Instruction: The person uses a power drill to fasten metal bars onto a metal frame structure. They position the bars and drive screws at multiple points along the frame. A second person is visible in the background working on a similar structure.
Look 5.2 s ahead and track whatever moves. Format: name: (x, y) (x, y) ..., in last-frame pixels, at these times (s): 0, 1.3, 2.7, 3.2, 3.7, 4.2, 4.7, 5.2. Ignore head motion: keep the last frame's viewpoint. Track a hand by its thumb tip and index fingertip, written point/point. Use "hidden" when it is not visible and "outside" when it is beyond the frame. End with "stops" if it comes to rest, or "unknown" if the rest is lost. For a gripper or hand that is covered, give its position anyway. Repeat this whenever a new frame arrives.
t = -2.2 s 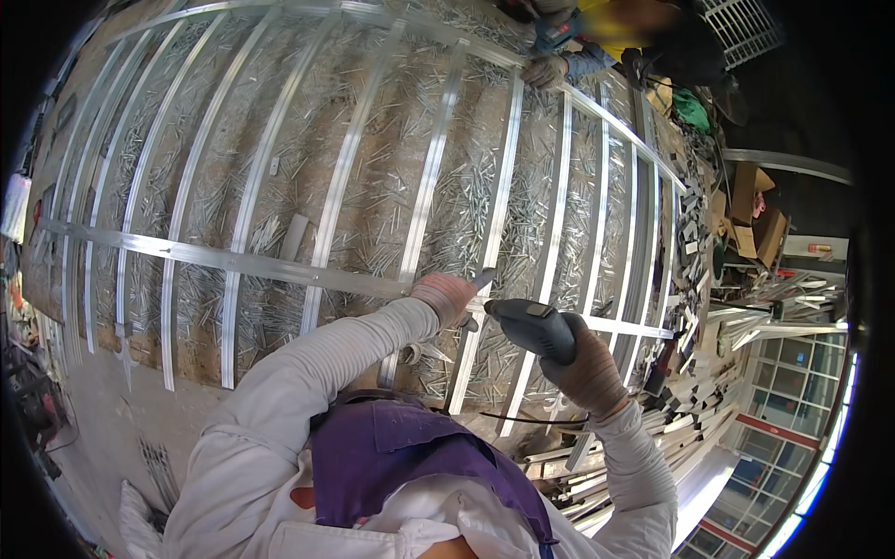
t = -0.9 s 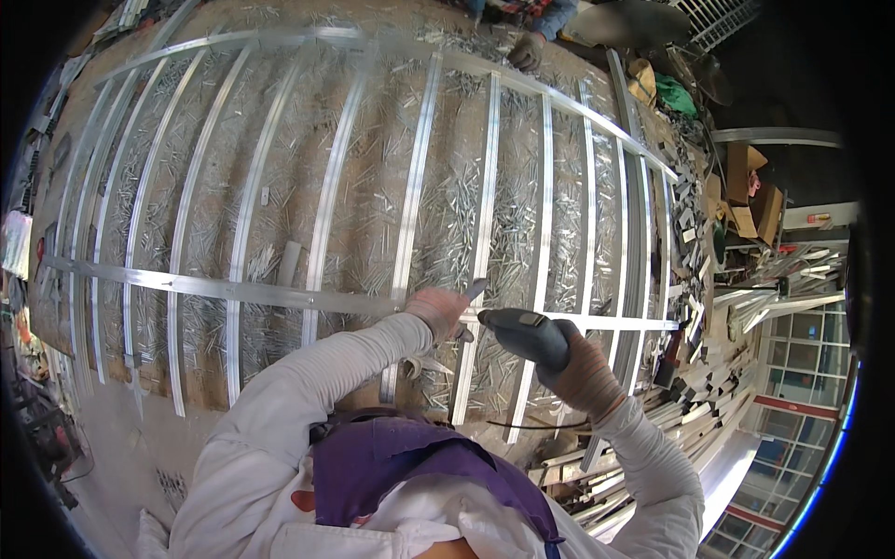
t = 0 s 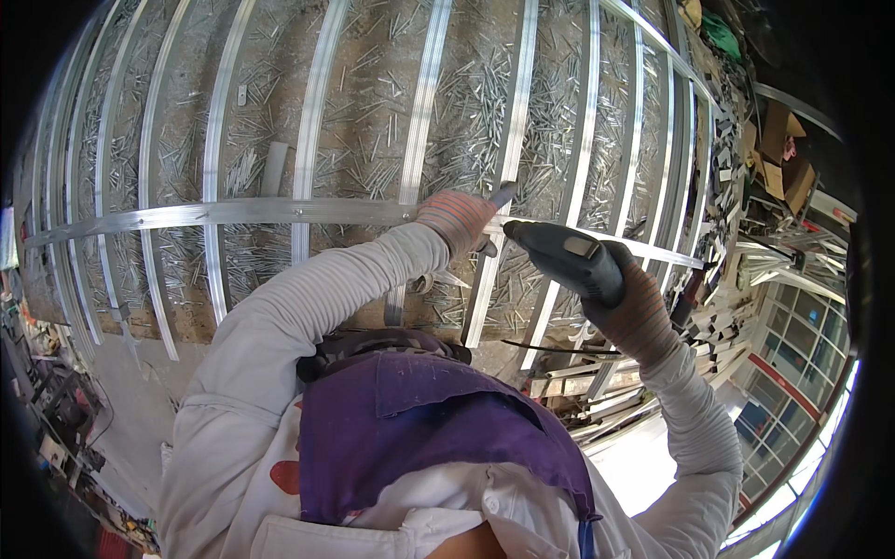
dark teal power drill: (569, 260) (595, 267) (531, 356) (534, 355) (523, 356) stops
left hand: (485, 246)/(505, 183) (473, 232)/(498, 171) (477, 240)/(493, 162) (479, 242)/(493, 165) (480, 237)/(489, 166) (470, 109)/(469, 89) (456, 106)/(455, 104) (474, 112)/(470, 102)
right hand: (588, 291)/(595, 248) (599, 303)/(625, 261) (522, 381)/(542, 362) (525, 380)/(545, 358) (520, 377)/(543, 353) stops

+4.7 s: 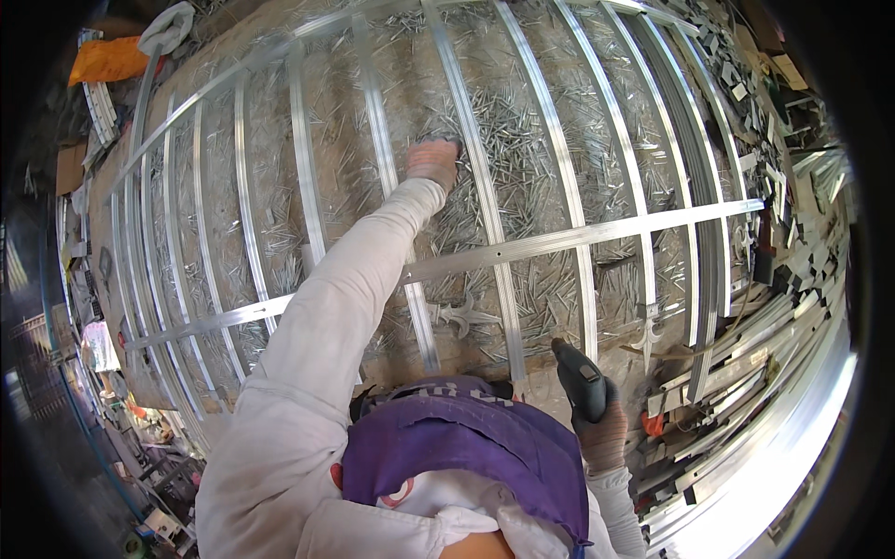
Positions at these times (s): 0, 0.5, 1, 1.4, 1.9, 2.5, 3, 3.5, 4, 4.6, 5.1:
dark teal power drill: (580, 379) (582, 376) (581, 371) (579, 372) (578, 373) (588, 371) (631, 430) (644, 425) (670, 350) (684, 323) (685, 323)
aluminum fence frame: (382, 147) (382, 147) (382, 147) (382, 147) (382, 147) (376, 160) (387, 159) (384, 158) (387, 148) (400, 156) (394, 178)
left hand: (444, 160)/(445, 158) (451, 160)/(447, 152) (485, 241)/(480, 231) (482, 237)/(477, 229) (482, 254)/(476, 200) (463, 250)/(447, 229) (484, 232)/(450, 208) (472, 229)/(451, 218) (438, 247)/(424, 235) (448, 250)/(436, 240) (498, 242)/(453, 199)
right hand: (578, 407)/(600, 378) (579, 403)/(601, 373) (579, 396)/(601, 367) (578, 394)/(600, 367) (576, 396)/(597, 369) (587, 392)/(608, 362) (615, 455)/(629, 440) (629, 453)/(643, 432) (667, 383)/(674, 352) (679, 355)/(688, 331) (682, 351)/(695, 320)

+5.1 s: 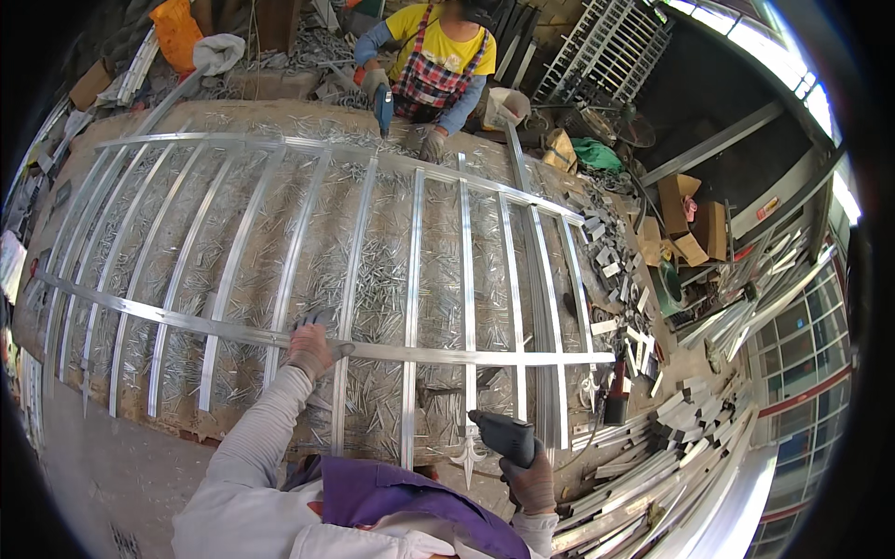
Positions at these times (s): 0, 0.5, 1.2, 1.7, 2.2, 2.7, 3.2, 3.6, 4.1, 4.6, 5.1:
dark teal power drill: (506, 437) (507, 435) (512, 437) (509, 434) (475, 380) (469, 372) (451, 362) (454, 365) (451, 360) (451, 364) (490, 378)
left hand: (350, 351)/(328, 308) (410, 369)/(408, 327) (412, 388)/(421, 334) (408, 381)/(425, 338) (411, 386)/(424, 332) (412, 387)/(427, 337) (410, 376)/(429, 336) (405, 374)/(416, 360) (412, 379)/(428, 334) (408, 379)/(424, 339) (407, 381)/(412, 328)
right hand: (502, 460)/(519, 438) (506, 456)/(521, 437) (508, 462)/(523, 442) (506, 458)/(523, 438) (474, 405)/(488, 389) (473, 397)/(488, 371) (466, 383)/(467, 345) (471, 386)/(470, 346) (470, 378)/(465, 344) (471, 377)/(467, 347) (500, 405)/(515, 369)

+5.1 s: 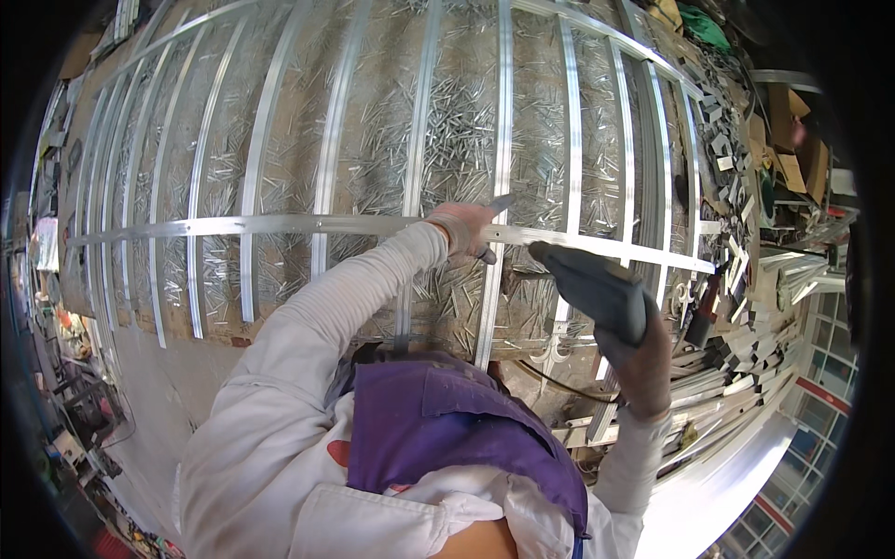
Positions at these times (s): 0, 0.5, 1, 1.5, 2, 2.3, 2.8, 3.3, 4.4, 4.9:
dark teal power drill: (598, 291) (600, 364) (595, 376) (589, 376) (585, 379) (588, 376) (587, 378) (603, 370) (633, 288) (632, 268)
left hand: (492, 261)/(503, 192) (457, 164)/(457, 159) (476, 162)/(461, 149) (487, 216)/(487, 204) (486, 229)/(488, 214) (530, 249)/(541, 216) (533, 249)/(533, 210) (558, 266)/(562, 203) (565, 272)/(571, 207) (566, 272)/(573, 212)
right hand: (602, 331)/(629, 287) (585, 395)/(604, 377) (581, 404)/(598, 387) (575, 405)/(594, 387) (572, 408)/(590, 388) (576, 405)/(591, 389) (575, 405)/(593, 388) (591, 400)/(610, 380) (632, 318)/(644, 297) (639, 298)/(652, 268)

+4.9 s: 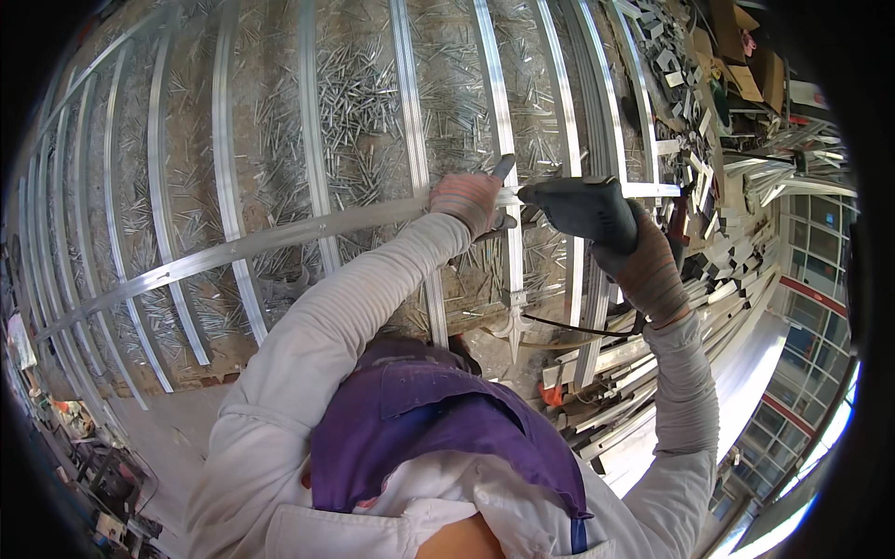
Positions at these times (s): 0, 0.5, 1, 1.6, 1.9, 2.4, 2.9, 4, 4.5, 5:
dark teal power drill: (585, 211) (580, 211) (581, 206) (576, 203) (575, 207) (570, 198) (631, 286) (601, 339) (599, 344) (589, 345)
left hand: (511, 224)/(506, 156) (511, 225)/(504, 161) (512, 227)/(504, 158) (510, 225)/(504, 158) (508, 224)/(501, 155) (500, 215)/(494, 148) (492, 193)/(482, 142) (489, 175)/(486, 161) (485, 172)/(485, 166) (488, 181)/(482, 169)
right hand: (598, 245)/(608, 207) (598, 239)/(604, 199) (598, 235)/(606, 196) (595, 230)/(602, 194) (594, 233)/(603, 198) (584, 227)/(592, 192) (623, 321)/(636, 295) (591, 365)/(601, 352) (585, 368)/(597, 355) (576, 369)/(587, 356)

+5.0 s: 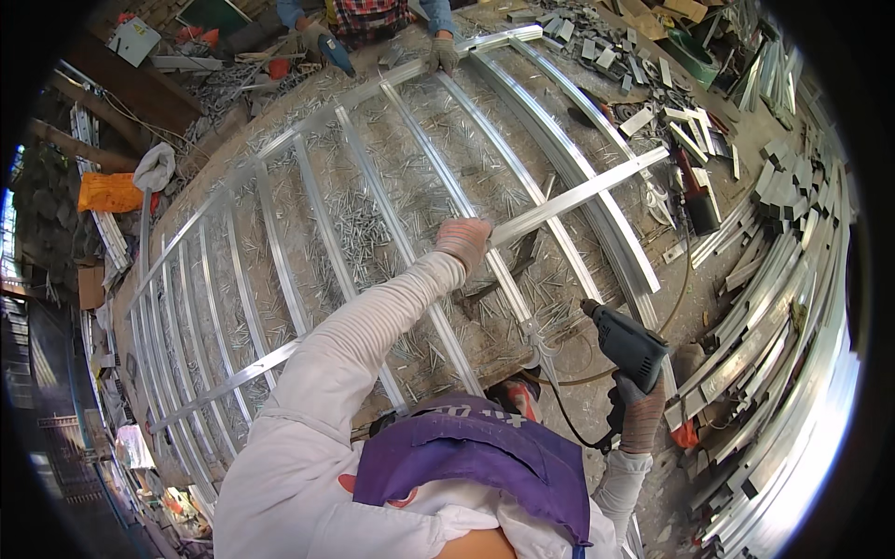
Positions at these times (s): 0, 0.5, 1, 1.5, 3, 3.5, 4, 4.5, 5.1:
dark teal power drill: (629, 345) (626, 344) (627, 344) (646, 283) (575, 180) (581, 183) (580, 189) (582, 189) (683, 283)
left hand: (484, 245)/(478, 238) (512, 249)/(507, 221) (544, 243)/(525, 204) (562, 239)/(536, 188) stops
right hand: (621, 375)/(636, 359) (618, 375)/(635, 357) (621, 374)/(636, 357) (646, 315)/(658, 295) (596, 195)/(594, 175) (602, 198)/(599, 176) (602, 204)/(602, 182) (600, 208)/(602, 185) (682, 315)/(686, 304)

